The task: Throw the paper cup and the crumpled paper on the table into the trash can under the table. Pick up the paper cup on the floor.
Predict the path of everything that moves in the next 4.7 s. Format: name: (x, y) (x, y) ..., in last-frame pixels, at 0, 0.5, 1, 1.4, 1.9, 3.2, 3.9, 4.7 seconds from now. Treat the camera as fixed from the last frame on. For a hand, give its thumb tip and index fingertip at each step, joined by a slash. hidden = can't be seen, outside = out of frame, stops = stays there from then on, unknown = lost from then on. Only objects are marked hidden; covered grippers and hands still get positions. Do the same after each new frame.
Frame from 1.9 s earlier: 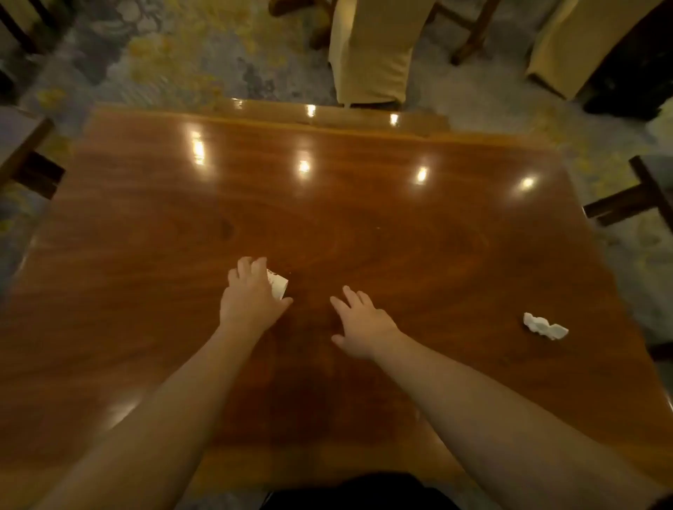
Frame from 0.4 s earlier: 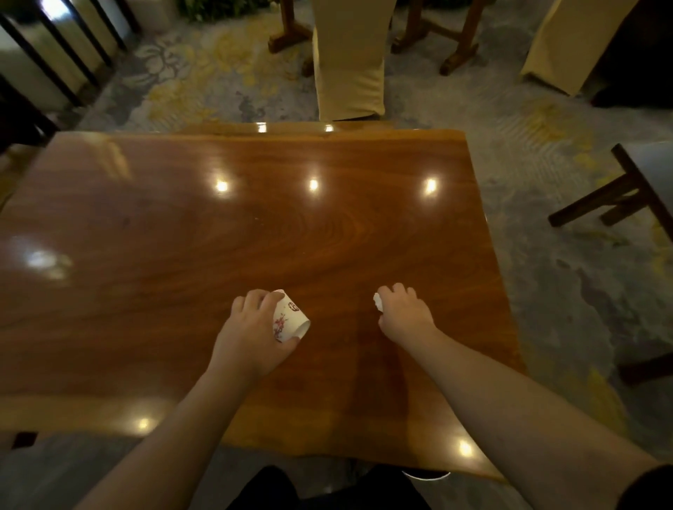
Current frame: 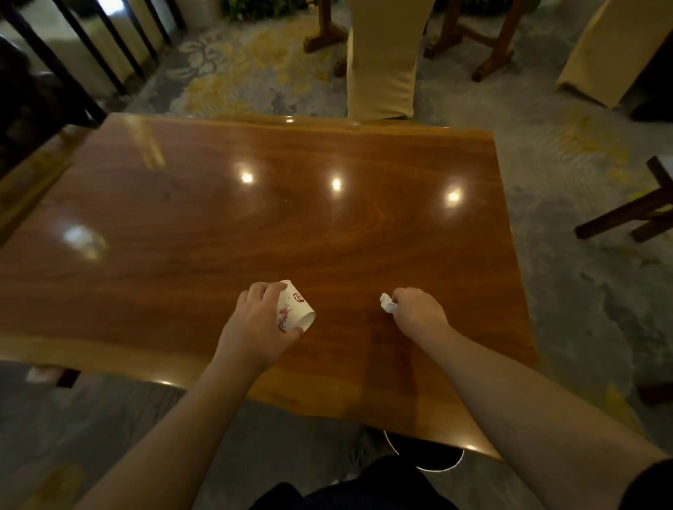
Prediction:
white paper cup with red print: (293, 308) (221, 430) outside outside (443, 493) (427, 452) hidden hidden
crumpled white paper: (388, 304) (310, 449) outside outside outside hidden hidden hidden
left hand: (303, 328)/(283, 282) (234, 459)/(208, 397) outside/(263, 499) outside outside/(425, 464) (422, 460)/(411, 443) outside outside/(670, 321)
right hand: (404, 310)/(397, 302) (338, 408)/(340, 395) outside outside outside (458, 468)/(459, 460) outside outside

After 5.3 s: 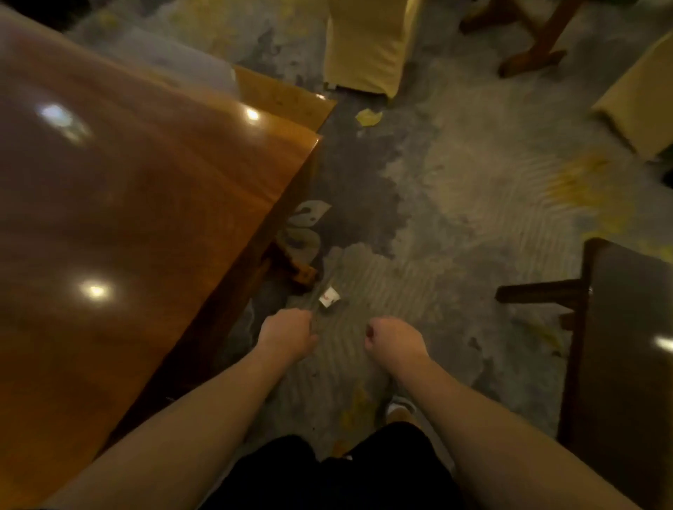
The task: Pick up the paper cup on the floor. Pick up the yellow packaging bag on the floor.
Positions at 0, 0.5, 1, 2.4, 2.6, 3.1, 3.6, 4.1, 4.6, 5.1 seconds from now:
white paper cup with red print: (329, 298) (329, 298) (331, 295) (383, 241) (410, 193) (428, 96) (419, 27) (393, 22) (380, 41) (360, 121)
left hand: (317, 333)/(310, 329) (356, 291)/(350, 292) (335, 302)/(327, 283) (405, 238)/(385, 222) (442, 189)/(414, 170) (464, 89)/(434, 62) (446, 6)/outside outside (398, 16)/(376, 21) (369, 107)/(353, 111)
right hand: (366, 335)/(370, 337) (390, 297)/(389, 301) (362, 317)/(365, 309) (429, 243)/(429, 243) (472, 193)/(471, 192) (504, 75)/(504, 82) (478, 5)/(479, 10) outside (414, 22)/(413, 26) (376, 102)/(378, 102)

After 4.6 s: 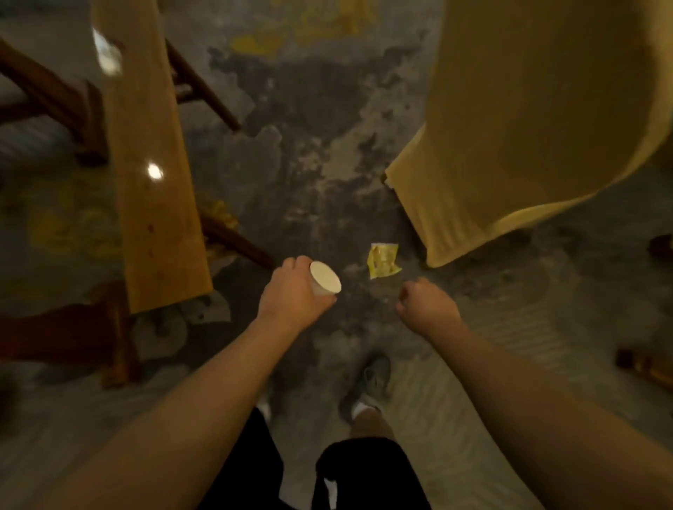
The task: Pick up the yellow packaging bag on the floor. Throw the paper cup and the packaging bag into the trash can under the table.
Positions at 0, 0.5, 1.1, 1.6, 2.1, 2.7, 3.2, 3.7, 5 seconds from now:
white paper cup with red print: (323, 280) (332, 271) (328, 283) (299, 246) (173, 163) outside hidden hidden hidden
yellow packaging bag: (383, 260) (383, 260) (374, 261) (326, 255) (248, 154) outside hidden hidden hidden
left hand: (338, 298)/(311, 265) (338, 280)/(326, 262) (332, 291)/(323, 275) (309, 253)/(294, 240) (197, 175)/(159, 150) outside unknown
right hand: (397, 302)/(403, 298) (369, 273)/(378, 271) (374, 274)/(376, 272) (337, 260)/(341, 258) (278, 168)/(282, 163) (59, 335)/(33, 347) unknown

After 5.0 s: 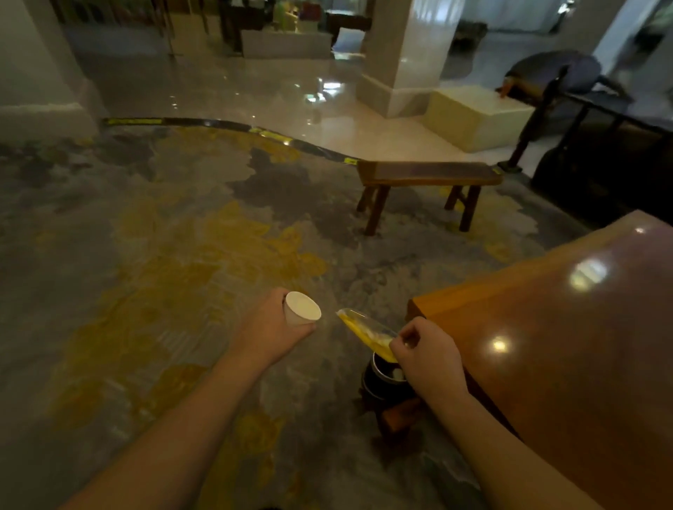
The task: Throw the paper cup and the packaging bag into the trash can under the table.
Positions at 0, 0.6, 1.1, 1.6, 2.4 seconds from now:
white paper cup with red print: (300, 309) (345, 206) (409, 212) (425, 257) (408, 342)
yellow packaging bag: (369, 334) (386, 234) (418, 236) (399, 272) (396, 353)
left hand: (319, 327)/(293, 297) (352, 218)/(343, 201) (409, 220)/(411, 209) (418, 258)/(429, 258) (408, 346)/(414, 341)
right hand: (393, 341)/(398, 340) (397, 245)/(401, 244) (419, 248)/(422, 246) (395, 280)/(396, 278) (396, 355)/(395, 357)

